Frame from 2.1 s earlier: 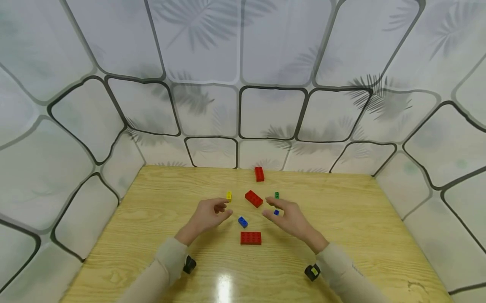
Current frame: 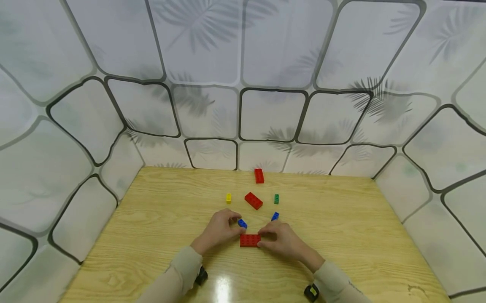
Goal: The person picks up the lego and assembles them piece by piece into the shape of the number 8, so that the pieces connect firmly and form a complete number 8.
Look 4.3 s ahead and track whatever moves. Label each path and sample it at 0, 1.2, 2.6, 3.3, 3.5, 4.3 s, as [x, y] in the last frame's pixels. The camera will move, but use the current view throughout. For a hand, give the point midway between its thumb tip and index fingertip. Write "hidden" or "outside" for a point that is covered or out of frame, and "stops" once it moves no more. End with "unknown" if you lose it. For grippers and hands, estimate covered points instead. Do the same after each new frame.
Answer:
small blue lego brick: [242, 224] [240, 224] [242, 232] [242, 235] stops
left hand: [244, 224] [240, 224] [244, 232] [243, 235] stops

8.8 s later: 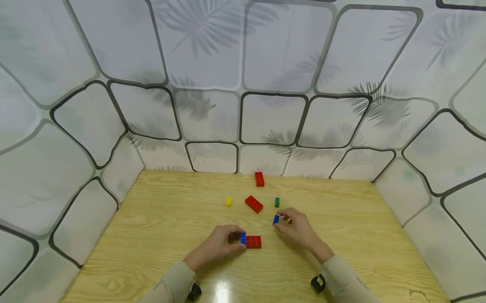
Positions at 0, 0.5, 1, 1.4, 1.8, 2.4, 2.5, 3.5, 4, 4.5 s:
small blue lego brick: [276, 220] [276, 219] [276, 220] [276, 220] [276, 220] [274, 222] [274, 222] [268, 232] [265, 234] [261, 237]
right hand: [275, 219] [276, 219] [275, 220] [275, 220] [275, 220] [274, 222] [273, 223] [267, 231] [263, 234] [259, 238]

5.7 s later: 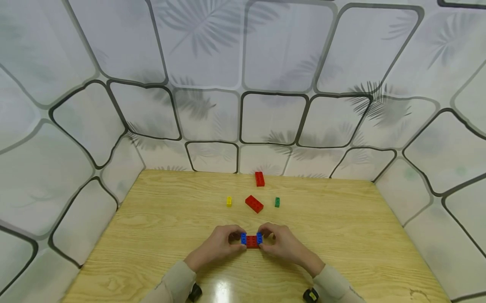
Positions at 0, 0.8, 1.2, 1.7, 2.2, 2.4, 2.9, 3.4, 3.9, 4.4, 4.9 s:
right hand: [257, 239] [258, 240] [258, 241] [258, 242] [258, 241] [257, 239] [257, 233] [261, 212] [260, 208] stops

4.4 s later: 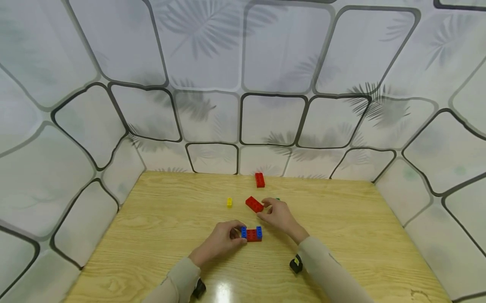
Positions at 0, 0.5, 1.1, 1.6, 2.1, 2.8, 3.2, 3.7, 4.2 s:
large red lego brick: [254, 205] [255, 205] [255, 205] [254, 205] [255, 205] [256, 208] [256, 211] [255, 215] [254, 219]
right hand: [259, 208] [258, 209] [258, 209] [258, 209] [260, 209] [261, 211] [262, 213] [262, 217] [260, 223]

